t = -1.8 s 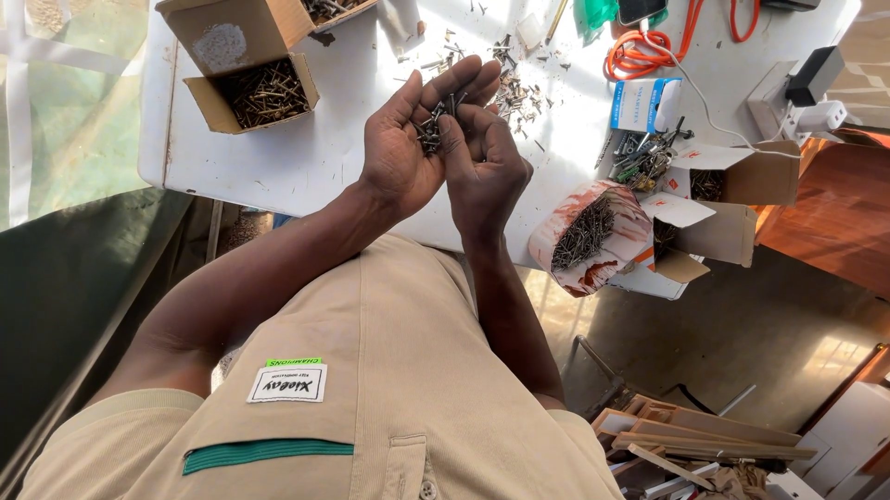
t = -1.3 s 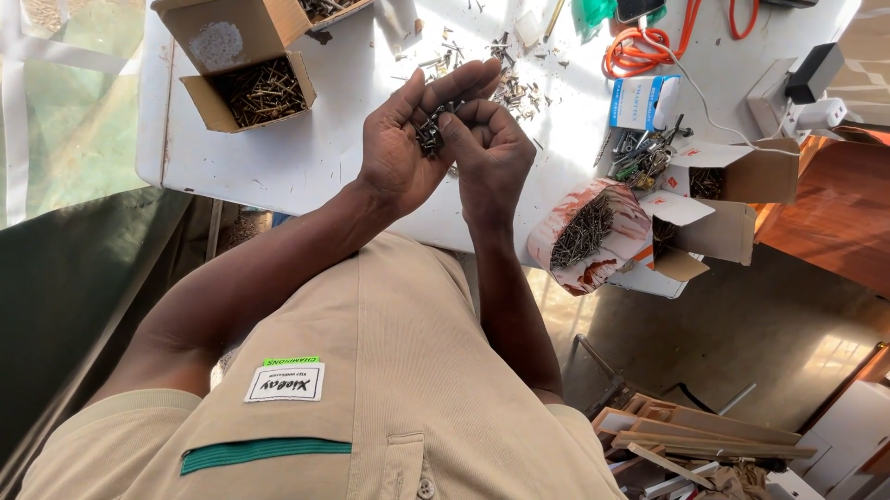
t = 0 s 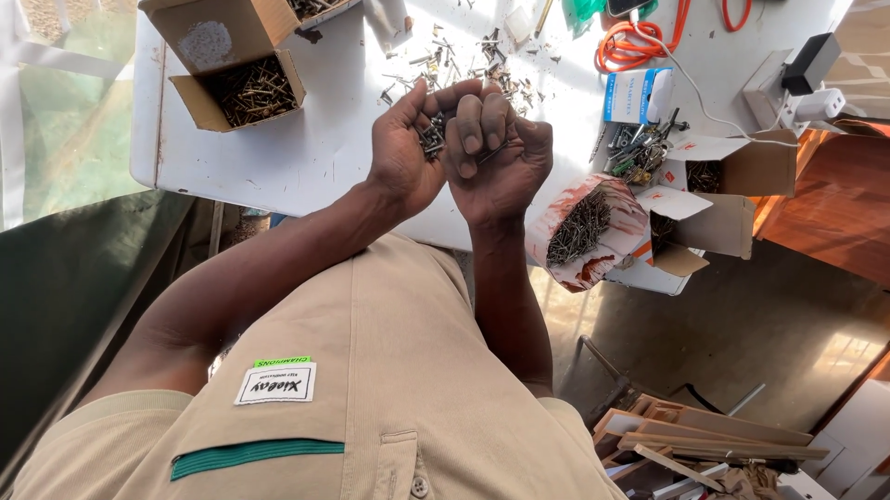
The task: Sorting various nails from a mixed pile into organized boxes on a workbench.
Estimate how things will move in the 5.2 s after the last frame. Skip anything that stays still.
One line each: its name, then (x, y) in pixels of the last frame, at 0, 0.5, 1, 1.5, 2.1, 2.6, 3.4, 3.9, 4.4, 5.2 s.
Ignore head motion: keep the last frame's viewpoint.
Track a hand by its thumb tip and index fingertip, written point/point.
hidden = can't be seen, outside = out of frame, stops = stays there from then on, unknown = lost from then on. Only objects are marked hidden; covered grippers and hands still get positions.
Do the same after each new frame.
handful of short dark screws: (432, 136) (414, 117) (422, 129) (439, 139) (402, 113) (433, 132) (431, 139) (429, 136) (428, 139) (431, 146)
left hand: (422, 80)/(480, 88) (400, 61)/(458, 56) (419, 76)/(476, 80) (443, 87)/(494, 99) (386, 56)/(449, 53) (414, 59)/(491, 67) (406, 71)/(485, 80) (396, 70)/(482, 77) (400, 71)/(482, 82) (400, 71)/(485, 92)
right hand: (515, 120)/(498, 145) (450, 131)/(460, 125) (443, 127)/(444, 123) (521, 136)/(509, 143) (658, 211)/(629, 205) (559, 166)/(560, 170) (458, 156)/(460, 153) (451, 146)/(453, 150) (469, 140)/(470, 133) (449, 143)/(452, 142)

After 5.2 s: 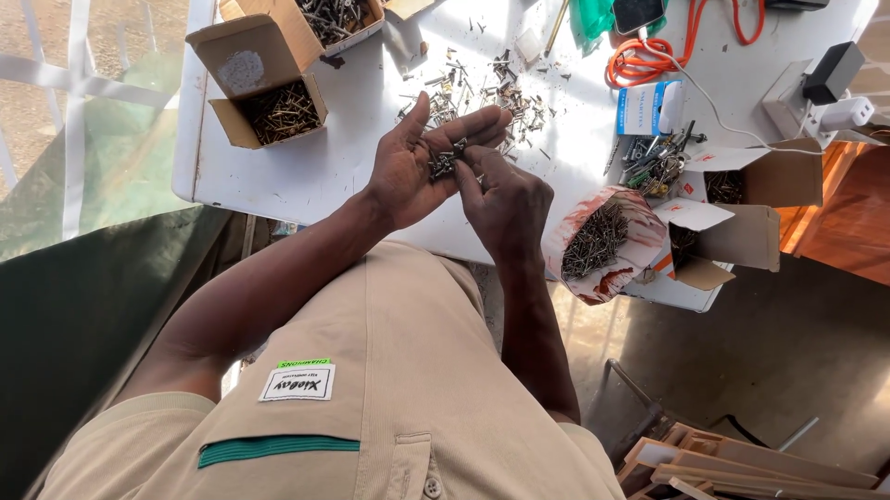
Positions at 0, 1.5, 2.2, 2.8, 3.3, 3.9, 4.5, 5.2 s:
left hand: (416, 93)/(496, 110) (433, 104)/(502, 116) outside outside unknown
right hand: (462, 158)/(465, 157) (467, 159)/(470, 162) (500, 197)/(492, 188) (533, 175)/(531, 165) (525, 147)/(523, 148) (541, 181)/(533, 178) (511, 155)/(520, 153) (498, 151)/(496, 159)

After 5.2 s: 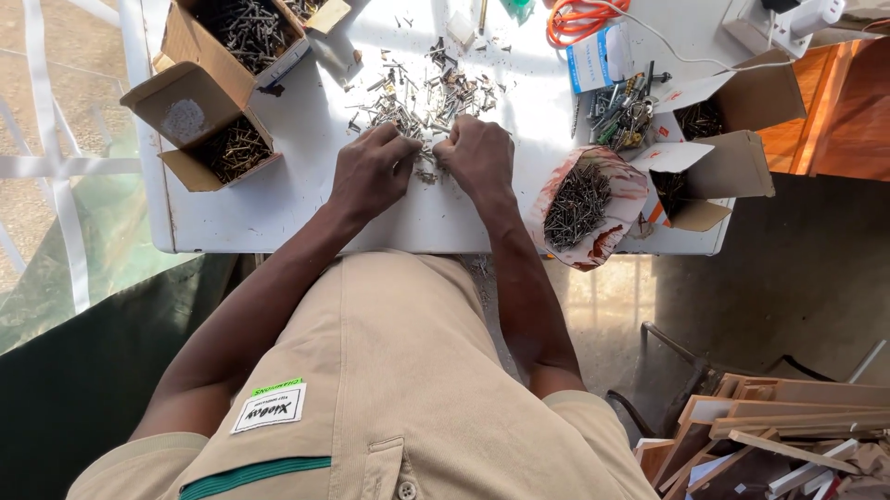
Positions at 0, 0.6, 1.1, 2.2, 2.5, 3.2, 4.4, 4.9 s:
pinch of thin silver nails: hidden hidden hidden hidden hidden (427, 164) (589, 197) hidden
small bunch of dark screws: hidden (367, 160) (350, 163) (351, 160) (351, 160) (368, 159) (328, 141) (354, 156)
left hand: (414, 147)/(419, 147) (383, 145)/(388, 142) (366, 149)/(371, 142) (364, 148)/(367, 143) (365, 147)/(367, 143) (398, 149)/(402, 142) (362, 121)/(358, 121) (376, 144)/(378, 141)
right hand: (454, 138)/(454, 146) (502, 138)/(482, 148) (440, 152)/(442, 162) (407, 134)/(417, 136) (414, 135)/(413, 139) (430, 153)/(427, 150) (583, 189)/(577, 195) (435, 158)/(446, 151)

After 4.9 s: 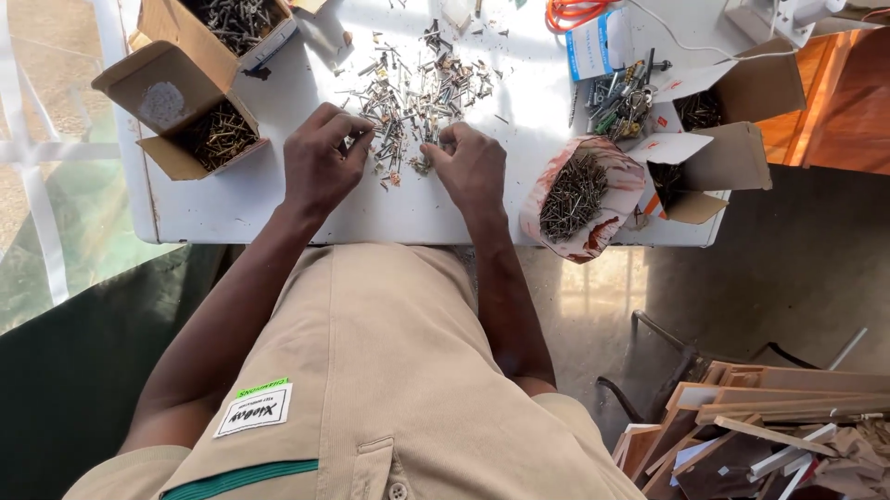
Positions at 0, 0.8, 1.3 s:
small bunch of dark screws: (346, 143) (343, 138) (386, 137)
left hand: (369, 131)/(371, 128) (375, 125)/(381, 123) (366, 110)/(408, 106)
right hand: (430, 146)/(442, 139) (430, 140)/(431, 138) (416, 132)/(411, 122)

